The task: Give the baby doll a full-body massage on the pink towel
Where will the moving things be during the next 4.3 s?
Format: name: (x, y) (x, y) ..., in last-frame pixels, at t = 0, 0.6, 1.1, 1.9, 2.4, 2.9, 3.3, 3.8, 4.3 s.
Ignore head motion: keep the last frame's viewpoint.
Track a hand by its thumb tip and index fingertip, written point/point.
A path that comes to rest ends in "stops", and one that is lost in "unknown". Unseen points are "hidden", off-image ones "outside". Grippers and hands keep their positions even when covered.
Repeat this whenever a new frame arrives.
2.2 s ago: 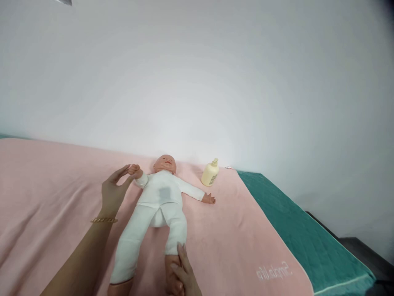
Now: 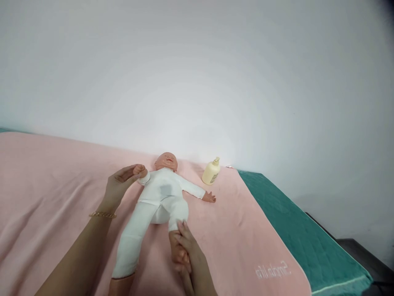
left hand: (141, 174)/(139, 166) (153, 187)/(154, 180) (122, 168)/(121, 164) (113, 173)/(115, 171) (154, 181)/(153, 174) (158, 189)/(159, 183) (138, 171)/(136, 165) (109, 177)/(109, 179) (115, 170)/(114, 170)
right hand: (174, 262)/(175, 234) (179, 224)/(176, 208) (170, 269)/(171, 239) unknown

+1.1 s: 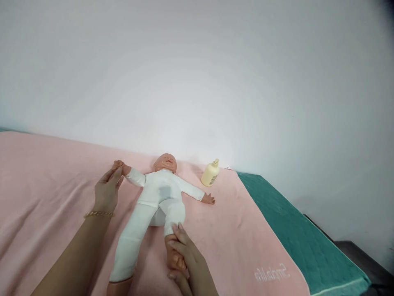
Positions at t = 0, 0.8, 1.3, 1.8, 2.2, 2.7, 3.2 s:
left hand: (121, 169)/(119, 165) (111, 174)/(113, 172) (153, 182)/(152, 175) (157, 191)/(158, 184) (137, 172)/(135, 166) (107, 178)/(107, 180) (114, 171)/(113, 171)

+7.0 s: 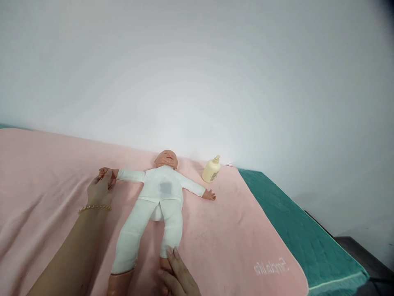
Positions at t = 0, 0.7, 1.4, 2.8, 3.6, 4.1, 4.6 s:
left hand: (112, 171)/(110, 173) (143, 173)/(140, 167) (144, 172)/(140, 167) (126, 166)/(121, 163) (137, 169)/(132, 164) (110, 172)/(109, 173) (111, 170)/(112, 169)
right hand: (167, 281)/(160, 276) (168, 263)/(167, 238) (168, 251)/(165, 228) (169, 278)/(165, 263) (171, 248)/(169, 228) (173, 278)/(174, 254) unknown

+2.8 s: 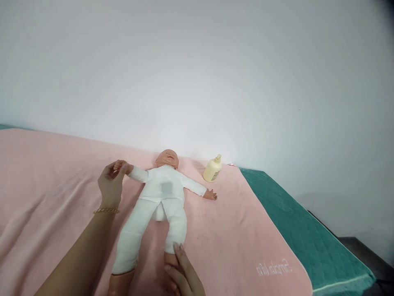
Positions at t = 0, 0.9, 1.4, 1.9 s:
left hand: (126, 166)/(121, 162) (137, 169)/(132, 164) (110, 171)/(109, 173) (111, 170)/(112, 169)
right hand: (170, 278)/(165, 263) (171, 248)/(169, 228) (174, 278)/(175, 254) unknown

